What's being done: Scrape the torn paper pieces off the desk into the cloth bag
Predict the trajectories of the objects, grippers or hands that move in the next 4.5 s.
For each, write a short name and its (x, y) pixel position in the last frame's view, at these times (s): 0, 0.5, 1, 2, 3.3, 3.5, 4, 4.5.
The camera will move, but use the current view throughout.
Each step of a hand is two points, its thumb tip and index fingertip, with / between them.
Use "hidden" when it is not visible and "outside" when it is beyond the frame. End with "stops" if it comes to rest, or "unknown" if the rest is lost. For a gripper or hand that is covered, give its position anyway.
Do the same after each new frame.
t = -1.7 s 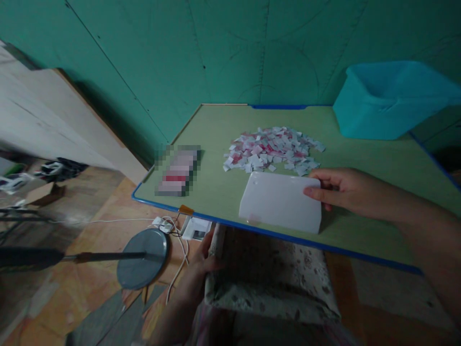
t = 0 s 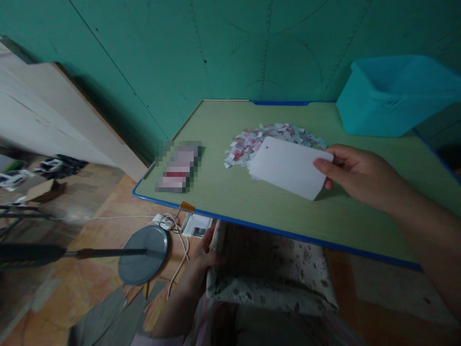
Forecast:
white plastic scraper: (290, 167) (288, 174) (286, 178) (293, 167) (281, 199) (282, 197) (282, 200) (286, 175)
floral cloth bag: (270, 269) (270, 269) (269, 268) (269, 269) (263, 263) stops
left hand: (224, 259)/(225, 224) (225, 260)/(223, 226) (223, 256)/(220, 226) (224, 259)/(224, 225) (219, 255)/(216, 223) stops
right hand: (312, 163)/(318, 172) (312, 167)/(316, 176) (311, 170)/(315, 178) (315, 160)/(323, 171) (302, 188)/(309, 194) (305, 184)/(310, 191) (303, 187)/(308, 194) (314, 164)/(315, 173)

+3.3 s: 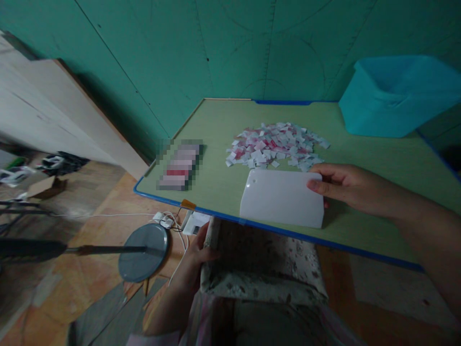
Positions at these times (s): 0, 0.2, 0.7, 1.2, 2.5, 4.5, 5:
white plastic scraper: (282, 198) (283, 196) (283, 199) (288, 173) (322, 149) (326, 142) (302, 162)
floral cloth bag: (263, 261) (263, 262) (263, 263) (265, 262) (270, 272) hidden (266, 255)
left hand: (219, 253)/(216, 221) (220, 255)/(218, 223) (220, 255)/(218, 224) (222, 252)/(220, 222) (226, 257)/(225, 226) unknown
right hand: (304, 187)/(310, 193) (307, 182)/(312, 191) (305, 186)/(309, 193) (316, 163)/(317, 172) (350, 140)/(351, 149) (360, 132)/(356, 148) (327, 155)/(333, 169)

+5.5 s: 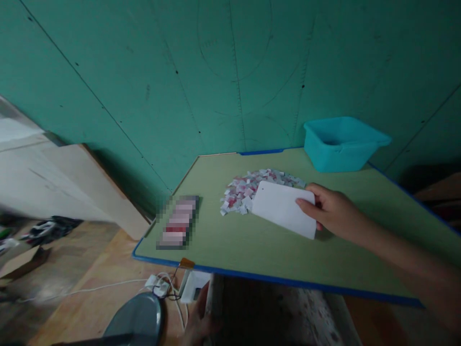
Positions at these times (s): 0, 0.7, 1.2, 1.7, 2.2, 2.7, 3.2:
white plastic scraper: (285, 209) (299, 197) (295, 180) (290, 192) (282, 198) (293, 193) (292, 193)
floral cloth bag: (274, 313) (272, 297) (278, 309) (284, 324) (291, 340) (290, 338) (294, 340)
left hand: (217, 319)/(214, 283) (220, 307)/(217, 283) unknown
right hand: (297, 203)/(310, 209) (312, 184)/(317, 192) (320, 173)/(316, 180) (304, 187)/(305, 187) (295, 195)/(298, 193) (304, 190)/(310, 189) (304, 189)/(310, 191)

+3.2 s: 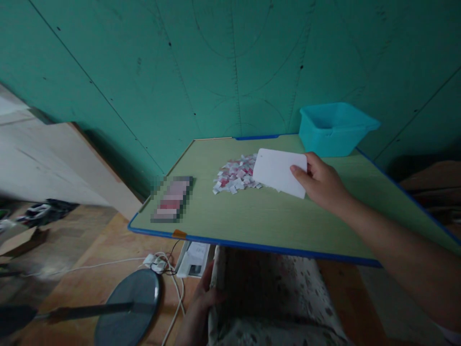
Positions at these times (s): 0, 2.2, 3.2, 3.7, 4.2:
white plastic scraper: (280, 172) (280, 174) (269, 176) (279, 171) (283, 175)
floral cloth bag: (272, 298) hidden hidden hidden (277, 281)
right hand: (291, 168)/(297, 170) (292, 165)/(291, 165) (281, 171)/(280, 173) (290, 166)/(294, 171) (293, 168)/(296, 171)

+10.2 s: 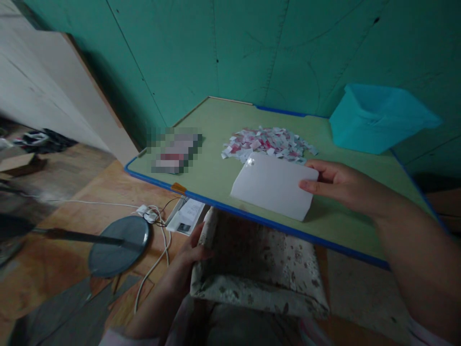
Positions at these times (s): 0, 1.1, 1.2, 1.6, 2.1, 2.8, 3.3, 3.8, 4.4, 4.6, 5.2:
white plastic scraper: (274, 185) (294, 145) (291, 147) (294, 153) (290, 164) (285, 166) (282, 164) (279, 169) (271, 185) (273, 182) (269, 195)
floral cloth bag: (258, 264) (260, 265) (260, 264) (260, 263) (264, 264) (261, 264) (256, 261) (248, 259) (250, 258) stops
small pinkish paper scrap: hidden hidden hidden (259, 160) (251, 172) (246, 181) (246, 181) (246, 181) (240, 200) (238, 207) hidden
left hand: (212, 254)/(215, 221) (215, 250)/(216, 222) (214, 249)/(215, 222) (213, 250)/(211, 227) (218, 248)/(214, 224) (216, 250)/(213, 224) (211, 247)/(210, 221) (202, 243)/(203, 221) (205, 244)/(207, 220) stops
right hand: (298, 185)/(297, 185) (313, 153)/(316, 155) (311, 154)/(312, 157) (313, 154)/(316, 160) (311, 157)/(318, 166) (305, 160)/(308, 167) (303, 160)/(304, 165) (299, 166)/(297, 169) (292, 180)/(292, 184) (293, 179)/(294, 182) (292, 192)/(294, 195)

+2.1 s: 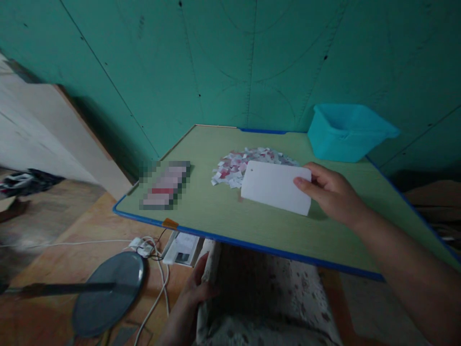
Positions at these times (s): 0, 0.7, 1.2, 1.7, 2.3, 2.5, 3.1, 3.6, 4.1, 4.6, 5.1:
white plastic scraper: (276, 186) (272, 189) (269, 187) (267, 193) (261, 210) (263, 208) (260, 222) (263, 190) (274, 179) (274, 185) (273, 189)
floral cloth bag: (267, 298) (264, 298) (260, 294) (251, 292) stops
small pinkish paper scrap: (241, 199) (237, 208) (237, 208) (237, 208) (234, 229) (233, 237) hidden hidden hidden hidden hidden
left hand: (217, 287)/(210, 258) (214, 289)/(209, 258) (209, 285)/(207, 254) (200, 281)/(199, 254) (203, 284)/(203, 253) (204, 283)/(205, 252) (205, 284)/(205, 252) (206, 284)/(207, 251) (205, 285)/(204, 254) stops
right hand: (294, 180)/(302, 186) (289, 183)/(294, 187) (287, 183)/(290, 186) (284, 189)/(284, 190) (280, 205)/(281, 207) (280, 203)/(283, 205) (281, 218)/(284, 219) (283, 193)/(285, 194) (290, 180)/(294, 183) (291, 183)/(293, 185) (290, 184)/(290, 184)

